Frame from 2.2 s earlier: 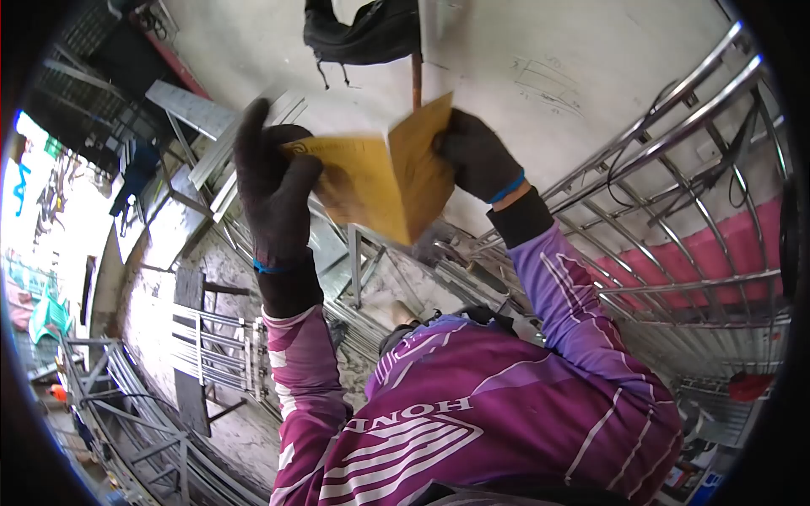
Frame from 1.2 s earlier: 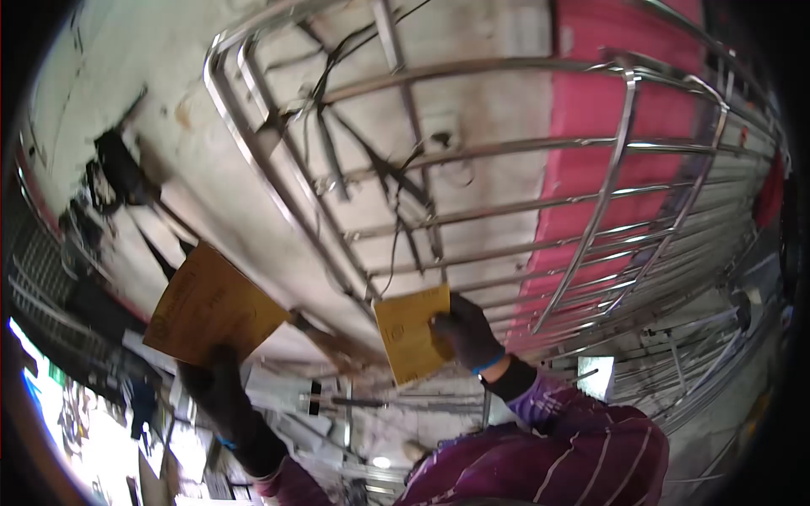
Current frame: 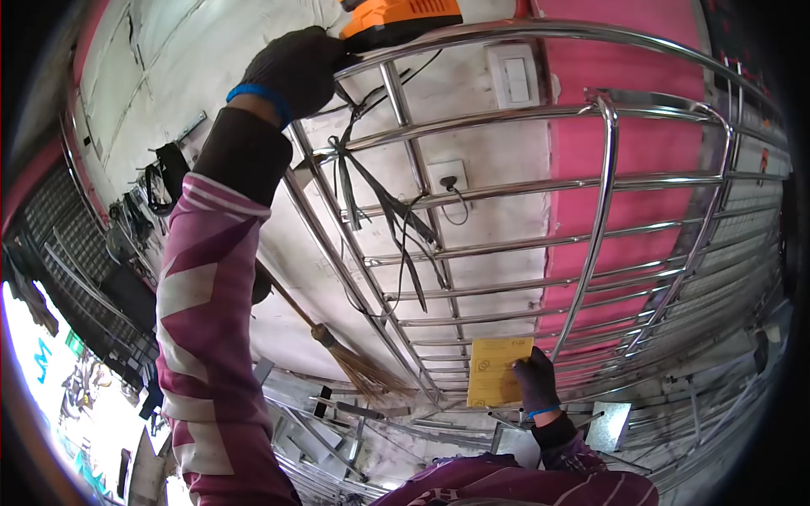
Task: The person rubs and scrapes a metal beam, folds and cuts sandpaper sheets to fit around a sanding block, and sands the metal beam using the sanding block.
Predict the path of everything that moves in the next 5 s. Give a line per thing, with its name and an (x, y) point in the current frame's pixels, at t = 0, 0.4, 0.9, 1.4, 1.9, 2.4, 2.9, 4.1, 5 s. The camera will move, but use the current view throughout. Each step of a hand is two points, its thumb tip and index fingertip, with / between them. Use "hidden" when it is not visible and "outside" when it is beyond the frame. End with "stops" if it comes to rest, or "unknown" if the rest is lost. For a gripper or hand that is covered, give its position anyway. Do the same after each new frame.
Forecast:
yellow-backed sandpaper piece: (499, 371) (485, 371) (460, 376) (342, 404) (248, 404) (221, 398) (216, 402) (223, 405) (227, 399)
yellow-backed sandpaper piece: (347, 58) (315, 71) hidden hidden hidden hidden hidden hidden hidden
left hand: (327, 67)/(338, 58) (287, 74)/(301, 38) (275, 86)/(276, 58) (344, 414)/(347, 407) (216, 420)/(235, 402) (218, 405)/(218, 396) (207, 403)/(207, 396) (218, 404)/(219, 400) (217, 399)/(226, 403)
right hand: (514, 363)/(513, 355) (500, 365)/(498, 356) (475, 368)/(472, 358) (349, 394)/(333, 379) (272, 386)/(270, 382) (216, 377)/(216, 366) (220, 399)/(217, 384) (217, 392)/(222, 390) (223, 384)/(225, 381)

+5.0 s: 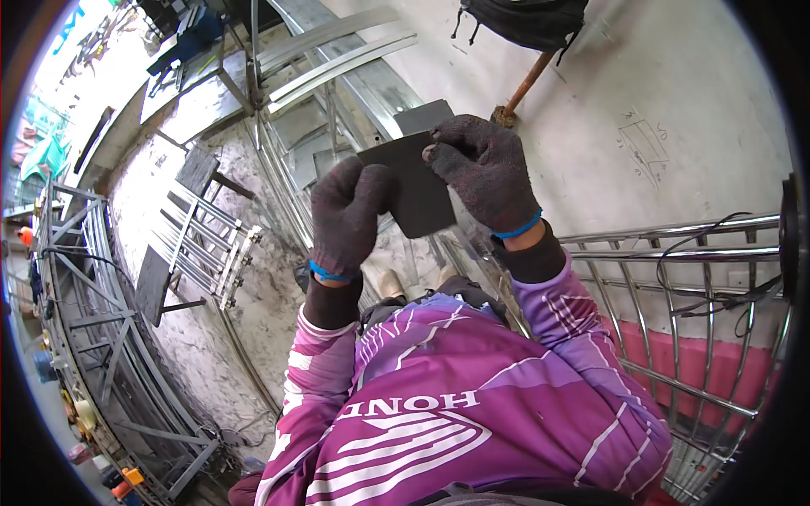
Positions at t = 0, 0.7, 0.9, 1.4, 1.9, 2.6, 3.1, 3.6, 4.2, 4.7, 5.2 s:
yellow-backed sandpaper piece: (408, 185) (475, 178) (471, 184) (426, 203) (383, 190) (420, 171) (419, 177) (442, 167) (464, 177) (471, 191) (506, 206)
flat gray sanding block: (424, 116) (424, 116) (424, 116) (424, 122) (424, 106) (436, 132) (439, 214) hidden hidden hidden hidden
left hand: (379, 167)/(388, 182) (473, 210)/(469, 209) (481, 223)/(478, 215) (438, 226)/(436, 219) (390, 213)/(389, 202) (433, 197)/(429, 185) (423, 198)/(426, 197) (454, 193)/(449, 191) (459, 192)/(417, 153) (459, 199)/(431, 166) (516, 227)/(511, 189)
right hand: (425, 153)/(428, 142) (497, 148)/(494, 143) (487, 162)/(486, 152) (456, 127)/(458, 113) (467, 119)/(465, 94) (479, 157)/(484, 128) (476, 203)/(462, 162) (475, 207)/(469, 155) (497, 201)/(479, 155) (500, 211)/(480, 168) (507, 228)/(483, 201)

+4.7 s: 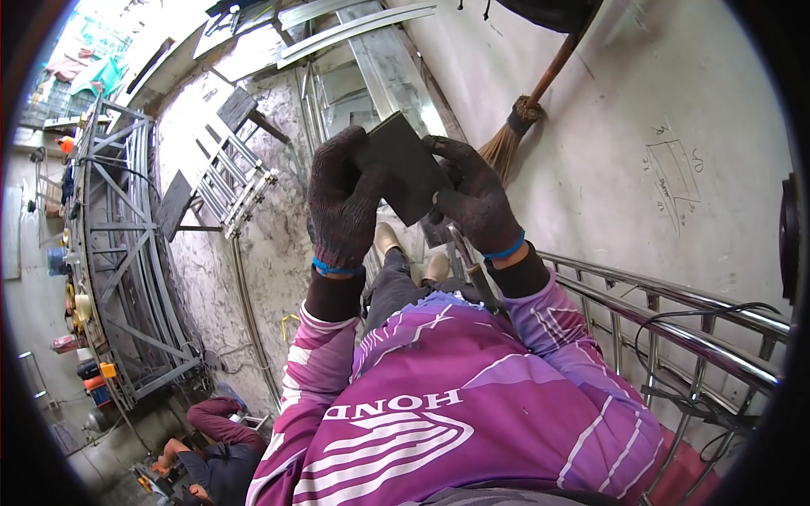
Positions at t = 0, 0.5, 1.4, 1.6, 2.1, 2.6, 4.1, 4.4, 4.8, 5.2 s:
yellow-backed sandpaper piece: (402, 167) (448, 194) (381, 121) (420, 118) (421, 116) (421, 115) (512, 151) (545, 205) (535, 224) (541, 238)
narrow flat metal strip: (356, 34) (356, 34) (356, 34) (362, 32) (374, 37) (377, 35) (374, 104) (395, 151) (416, 140) (405, 122)
left hand: (381, 172)/(357, 134) (449, 220)/(455, 175) (366, 109)/(372, 101) (329, 36)/(329, 26) (335, 37)/(341, 27) (341, 32)/(340, 28) (338, 184)/(352, 199) (400, 237)/(412, 249) (421, 212)/(406, 214) (428, 186)/(431, 144)
right hand: (437, 198)/(425, 145) (446, 219)/(426, 184) (387, 137)/(394, 107) (426, 125)/(430, 105) (428, 122)/(431, 104) (426, 120)/(433, 103) (523, 162)/(528, 136) (559, 217)/(557, 191) (548, 236)/(541, 219) (553, 249)/(548, 224)

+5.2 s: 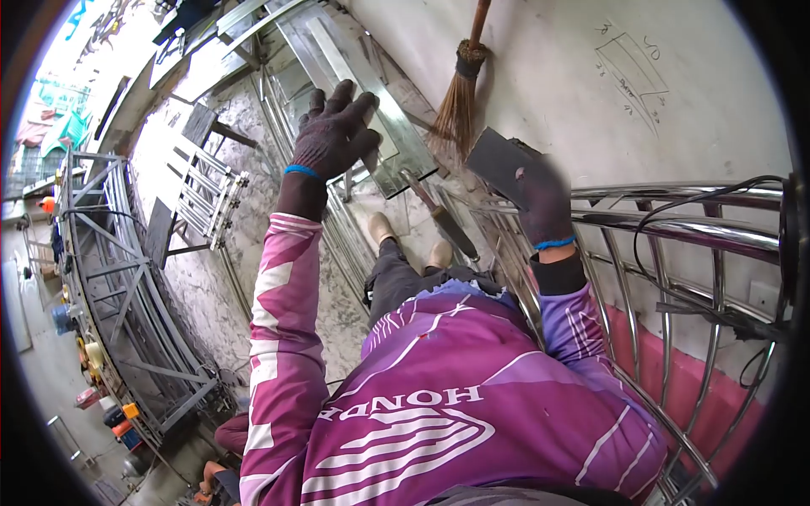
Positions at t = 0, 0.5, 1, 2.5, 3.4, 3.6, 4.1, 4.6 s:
yellow-backed sandpaper piece: (501, 163) (427, 186) (384, 248) (348, 227) (327, 179) (330, 175) (341, 193) (346, 198)
narrow flat metal strip: (343, 86) (357, 94) (357, 94) (357, 94) (360, 95) (361, 93) (362, 103) (364, 104)
metal locking clamp: (439, 215) (436, 211) (433, 208) (430, 206) (429, 197) stops
left hand: (374, 139)/(370, 98) (409, 186)/(402, 161) (372, 240)/(377, 226) (329, 215)/(331, 207) (344, 141)/(365, 103) (347, 133)/(367, 93) (360, 150)/(370, 108) (368, 152)/(372, 113)
right hand: (516, 171)/(506, 147) (444, 206)/(434, 166) (440, 244)/(442, 199) (439, 240)/(428, 220) (434, 228)/(425, 204) stops

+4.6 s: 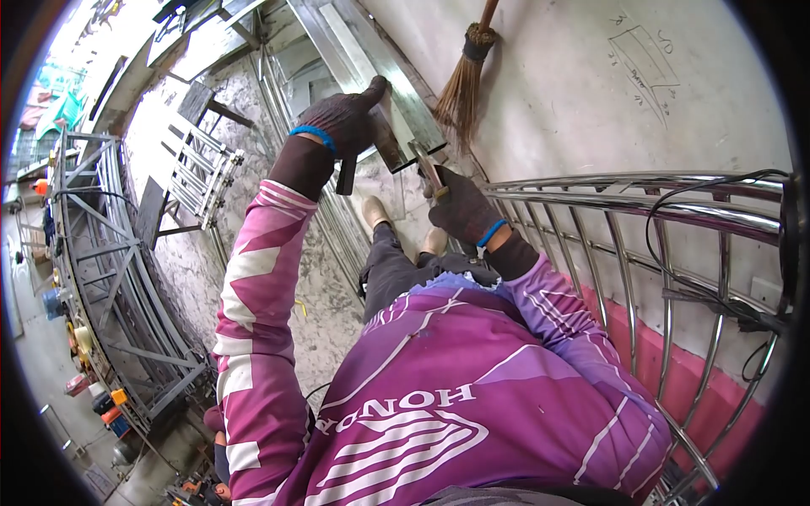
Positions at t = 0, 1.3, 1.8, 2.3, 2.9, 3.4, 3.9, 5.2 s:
yellow-backed sandpaper piece: (347, 171) (387, 238) (400, 211) (398, 212) (396, 213) (399, 216) hidden (403, 157)
metal locking clamp: (430, 175) (430, 177) (429, 175) (430, 176) (431, 176) (432, 175) (432, 175) (463, 236)
left hand: (373, 123)/(379, 84) (384, 212)/(381, 201) (400, 159)/(386, 177) (408, 162)/(383, 182) (410, 162)/(383, 181) (403, 172)/(387, 185) (460, 254)/(461, 243) (380, 151)/(339, 104)
right hand: (434, 210)/(428, 180) (430, 203)/(431, 184) (433, 203)/(433, 181) (434, 205)/(433, 182) (436, 203)/(433, 181) (436, 205)/(434, 184) (432, 200)/(430, 179) (428, 163)/(397, 120)

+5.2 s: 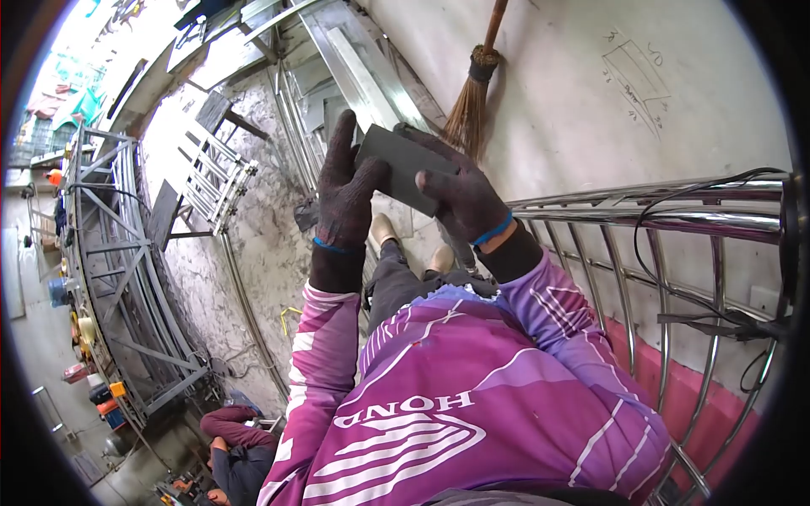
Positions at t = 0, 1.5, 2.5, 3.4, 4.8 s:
left hand: (382, 163)/(347, 118) (409, 93)/(406, 82) (415, 81)/(410, 72) (382, 49)/(382, 41) (398, 51)/(398, 44)
right hand: (422, 172)/(399, 134) (339, 59)/(343, 41) (336, 59)/(338, 28) (358, 91)/(356, 70) (326, 52)/(330, 31)

